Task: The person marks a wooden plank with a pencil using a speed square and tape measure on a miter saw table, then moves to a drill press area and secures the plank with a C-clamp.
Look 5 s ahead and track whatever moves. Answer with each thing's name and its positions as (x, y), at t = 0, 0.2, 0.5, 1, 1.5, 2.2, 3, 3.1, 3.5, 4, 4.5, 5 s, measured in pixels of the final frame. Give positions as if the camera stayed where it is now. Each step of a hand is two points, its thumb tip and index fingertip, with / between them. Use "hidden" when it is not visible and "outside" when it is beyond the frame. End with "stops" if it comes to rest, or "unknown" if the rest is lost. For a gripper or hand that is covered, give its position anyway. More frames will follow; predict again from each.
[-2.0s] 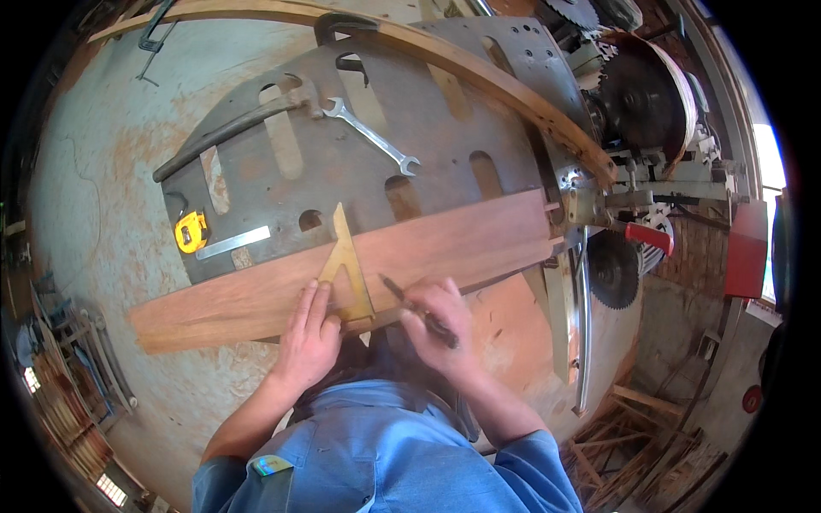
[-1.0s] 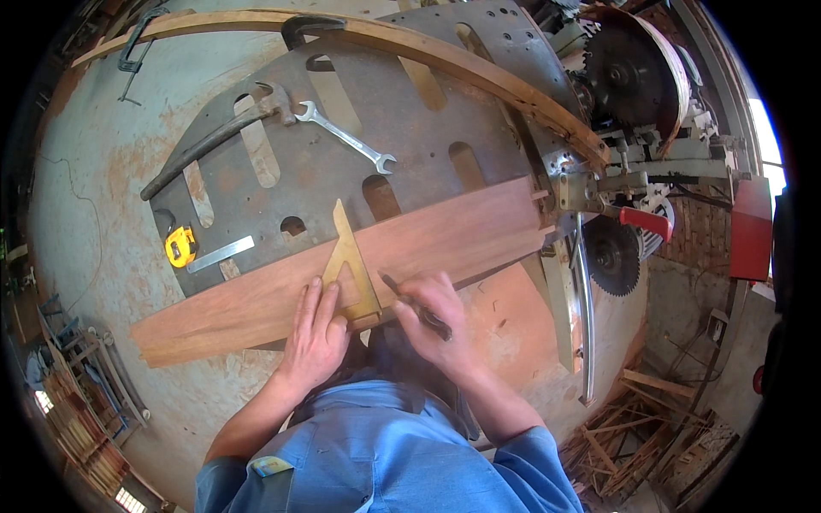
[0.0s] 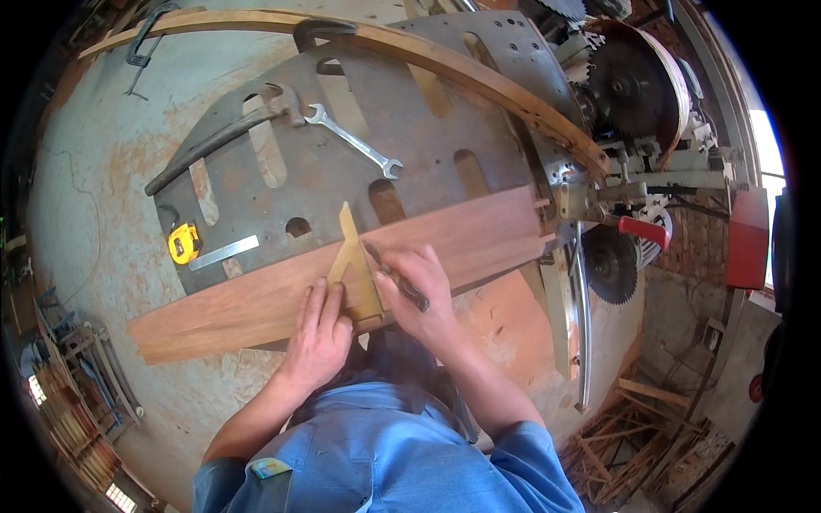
yellow triangular set square: (355, 267) (355, 266) (357, 267) (332, 274) (216, 312) stops
black marking pen: (396, 276) (393, 273) (405, 297) (445, 309) (281, 362) (263, 369) (235, 353) (235, 353) (236, 353) (234, 354) (220, 323) (241, 350)
left hand: (348, 328)/(339, 322) (349, 327)/(340, 322) (348, 327)/(340, 324) (325, 341)/(317, 334) (223, 365)/(213, 363) (217, 358)/(207, 358) stops
right hand: (381, 279)/(387, 260) (377, 276)/(383, 258) (388, 297)/(393, 281) (430, 308)/(434, 295) (272, 362)/(271, 351) (253, 367)/(254, 360) (227, 350)/(224, 340) (227, 350)/(224, 340) (227, 349)/(224, 340) (226, 349)/(223, 340) (213, 322)/(210, 310) (232, 349)/(231, 339)

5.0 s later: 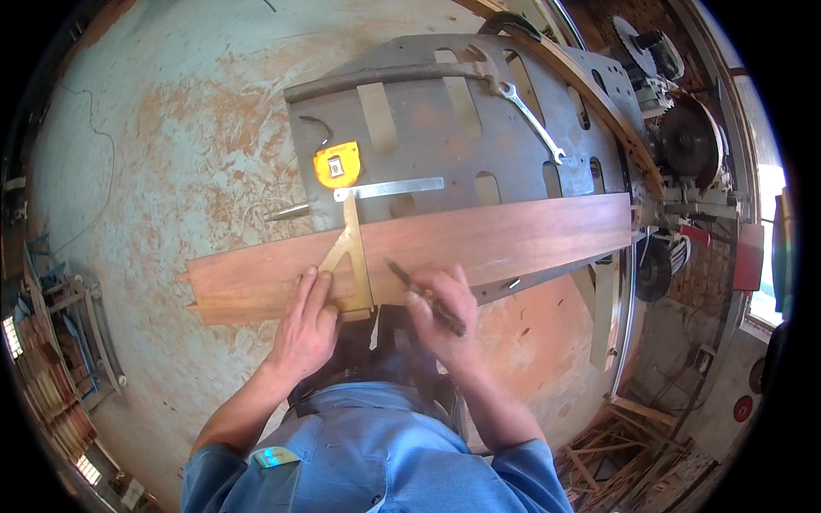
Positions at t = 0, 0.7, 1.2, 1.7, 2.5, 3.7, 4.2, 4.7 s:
yellow triangular set square: (355, 255) (342, 257) (333, 259) (333, 257) (334, 256) (302, 218) (450, 139) (434, 143)
black marking pen: (426, 298) (419, 303) (384, 303) (380, 305) (371, 271) (413, 311) (499, 146) (496, 140)
right hand: (408, 297)/(414, 283) (403, 303)/(408, 289) (369, 303)/(374, 288) (364, 305)/(368, 290) (356, 274)/(360, 255) (399, 315)/(402, 293) (497, 165)/(502, 166) (511, 151)/(516, 148)

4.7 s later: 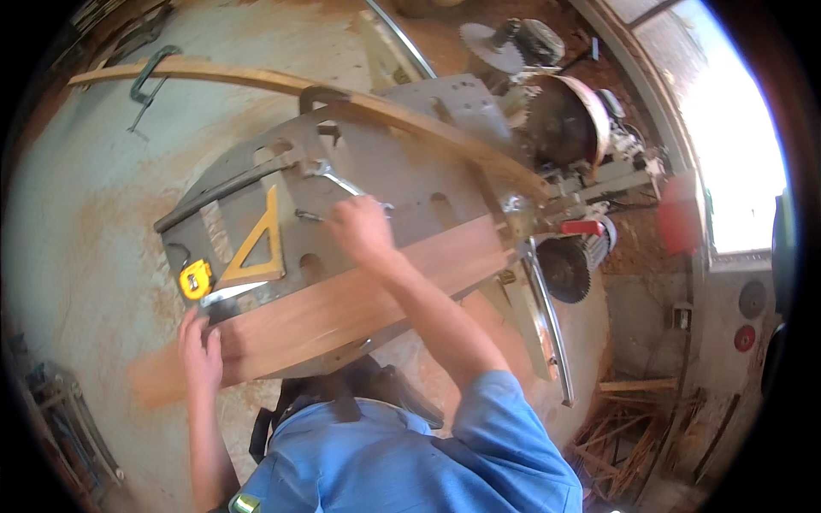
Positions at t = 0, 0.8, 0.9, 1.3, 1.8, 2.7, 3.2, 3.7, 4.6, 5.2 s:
black marking pen: (321, 218) (326, 215) (329, 211) (330, 242) (411, 337) (473, 362) (526, 249) (534, 239) (512, 226) (512, 233)
short steel ruler: (233, 291) (233, 291) (233, 291) (232, 292) (253, 282) (195, 349) hidden hidden (212, 406) (207, 401)
left hand: (213, 335)/(205, 322) (221, 420)/(216, 413) (213, 416)/(208, 408) (231, 312)/(234, 303) (243, 295)/(237, 289) (208, 353)/(207, 349) (180, 391)/(197, 382) (190, 381)/(204, 383) (177, 368)/(192, 378) (174, 365)/(190, 378)
right hand: (337, 223)/(343, 218) (348, 227)/(347, 213) (350, 222)/(346, 211) (338, 253)/(340, 247) (390, 340)/(398, 345) (467, 347)/(456, 337) (516, 255)/(518, 246) (521, 240)/(516, 233) (501, 233)/(503, 238) (501, 233)/(503, 238)

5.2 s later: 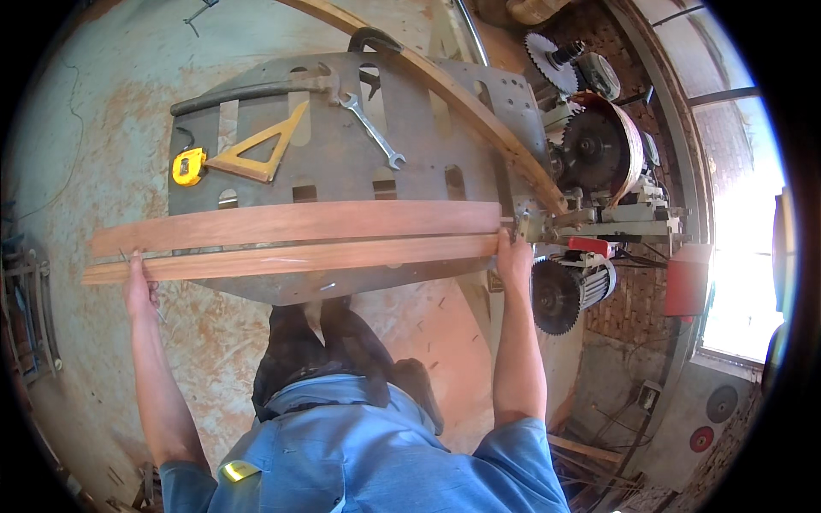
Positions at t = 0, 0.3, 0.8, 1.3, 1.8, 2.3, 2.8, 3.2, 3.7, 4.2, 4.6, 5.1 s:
black marking pen: (514, 232) (516, 240) (523, 249) (509, 285) (518, 285) (527, 278) hidden hidden hidden hidden hidden (542, 256)
short steel ruler: (153, 298) (158, 316) (163, 323) (152, 325) (153, 321) (158, 317) (161, 315) hidden hidden hidden (175, 307) (187, 304)
brown wooden plank with tenons: (301, 259) (306, 267) (307, 284) (306, 298) (282, 302) (275, 294) (283, 289) (282, 282) (286, 272) (294, 265) stops
left hand: (135, 251)/(146, 270) (134, 261)/(146, 278) (133, 289)/(147, 288) (124, 315)/(138, 290) (122, 319)/(140, 285) (125, 316)/(145, 282) (126, 315)/(144, 282) (128, 305)/(146, 279) (147, 281)/(159, 281) (153, 272)/(164, 277) (158, 279)/(169, 278) (160, 290)/(174, 293)
right hand: (503, 228)/(504, 235) (506, 236)/(507, 238) (509, 252)/(507, 255) (533, 265)/(526, 261) (540, 269)/(533, 264) (541, 262)/(533, 257) (541, 251)/(532, 245) (533, 246)/(525, 244) (524, 241)/(519, 241) (525, 235)/(521, 237) (525, 243)/(520, 242) (537, 245)/(534, 239)

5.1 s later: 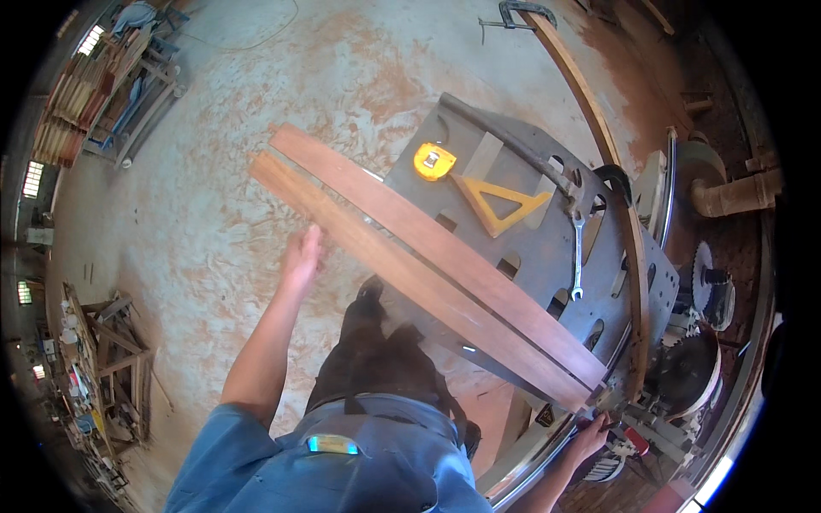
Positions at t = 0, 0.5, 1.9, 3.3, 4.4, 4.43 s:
black marking pen: (598, 425) (568, 374) (464, 293) (438, 259) (404, 253) (404, 253)
short steel ruler: (333, 260) (349, 269) (364, 273) stops
left hand: (315, 226)/(321, 236) (343, 278)/(351, 283) (357, 276)/(363, 275) (357, 269)/(362, 270) stops
right hand: (602, 415)/(601, 409) (567, 357)/(546, 356) (438, 289)/(438, 280) (409, 259)/(410, 255) (381, 258)/(384, 249) (380, 258)/(383, 249)

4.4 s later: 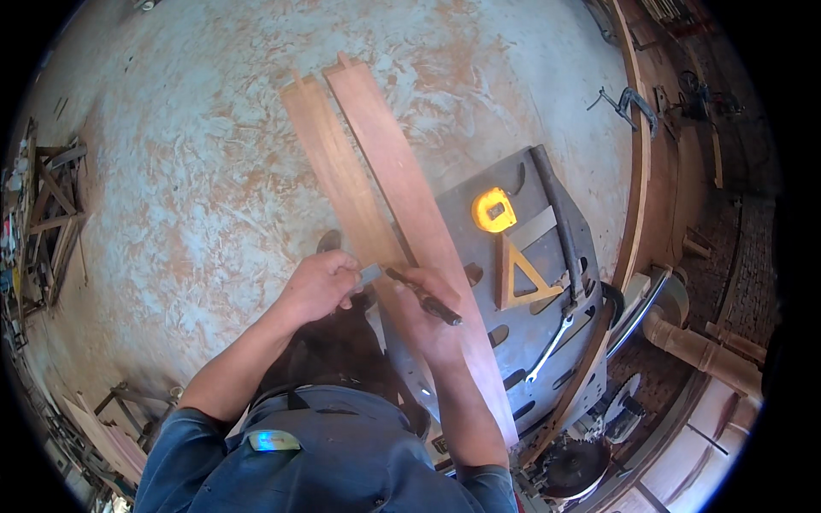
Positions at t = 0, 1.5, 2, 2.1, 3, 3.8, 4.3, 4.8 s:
black marking pen: (425, 296) (428, 312) (442, 304) (444, 305) (434, 306) (429, 303) (423, 309) (420, 308)
short steel ruler: (366, 276) (377, 290) (371, 283) stops
left hand: (355, 276)/(357, 278) (367, 291)/(368, 295) (360, 284)/(362, 286) stops
right hand: (396, 288)/(404, 280) (400, 302)/(408, 294) (415, 293)/(420, 282) (417, 292)/(423, 282) (405, 295)/(412, 286) (395, 292)/(402, 285) stops

